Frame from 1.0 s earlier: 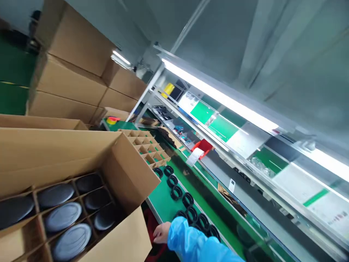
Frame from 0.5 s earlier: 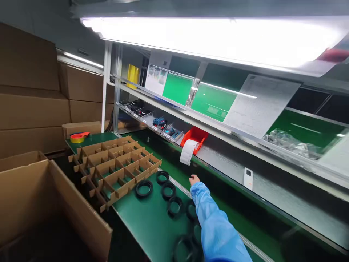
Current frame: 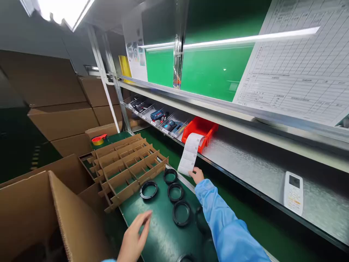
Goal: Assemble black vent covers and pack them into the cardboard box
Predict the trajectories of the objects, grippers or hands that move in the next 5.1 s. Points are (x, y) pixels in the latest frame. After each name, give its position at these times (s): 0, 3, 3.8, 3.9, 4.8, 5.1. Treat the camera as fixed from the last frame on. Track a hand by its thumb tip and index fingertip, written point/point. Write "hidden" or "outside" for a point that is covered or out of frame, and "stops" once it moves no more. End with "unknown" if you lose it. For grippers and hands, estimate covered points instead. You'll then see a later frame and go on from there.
open cardboard box with dividers: (46, 222) (46, 222) (46, 222) (46, 222) outside outside

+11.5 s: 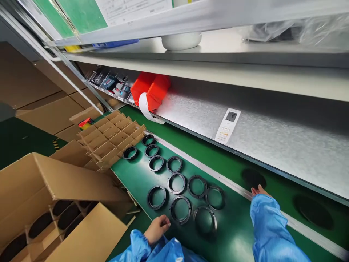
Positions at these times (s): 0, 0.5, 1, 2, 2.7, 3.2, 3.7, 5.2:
black round vent cover: (254, 179) (187, 187) (163, 196) (174, 227) (203, 225) (200, 228) (207, 226) (207, 226)
black round vent cover: (313, 211) (313, 211) (313, 211) (313, 211) (313, 211) (313, 211) (296, 198) (177, 222)
left hand: (171, 228)/(168, 228) (173, 185)/(184, 176) (155, 181)/(166, 184) (172, 209)/(182, 215) (172, 223)/(176, 223) (171, 223)/(173, 221) unknown

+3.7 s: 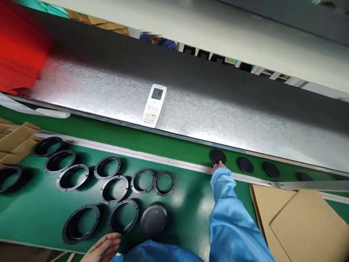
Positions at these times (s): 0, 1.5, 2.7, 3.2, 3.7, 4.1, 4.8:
black round vent cover: (218, 156) (106, 247) (180, 180) stops
black round vent cover: (245, 165) (245, 165) (245, 165) (235, 158) (225, 151) (124, 214) outside
right hand: (220, 154)/(217, 157) outside/(104, 243) (163, 184)/(169, 169) unknown

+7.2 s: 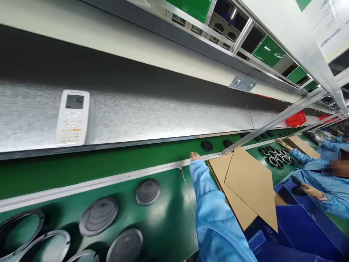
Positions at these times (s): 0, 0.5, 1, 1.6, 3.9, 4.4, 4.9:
black round vent cover: (125, 247) (125, 247) (125, 247) (125, 247) (125, 247) outside hidden
black round vent cover: (207, 146) (181, 154) (147, 164) outside outside hidden hidden

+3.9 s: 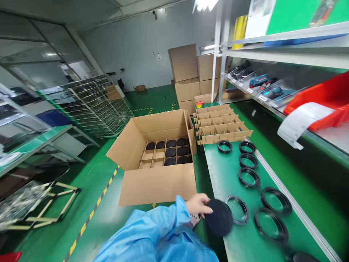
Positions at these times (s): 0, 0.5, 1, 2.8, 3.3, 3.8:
black round vent cover: (302, 258) (201, 190) (159, 155) hidden hidden hidden
black round vent cover: hidden hidden hidden outside (260, 254) (195, 187)
black round vent cover: (316, 260) (316, 260) (316, 260) (316, 260) outside (158, 159)
black round vent cover: (219, 217) (142, 153) (148, 156) hidden (149, 155) (149, 155)
left hand: (214, 215)/(209, 208) (141, 154)/(142, 157) (145, 158)/(144, 160) (268, 241)/(281, 237) outside (160, 164)/(157, 151)

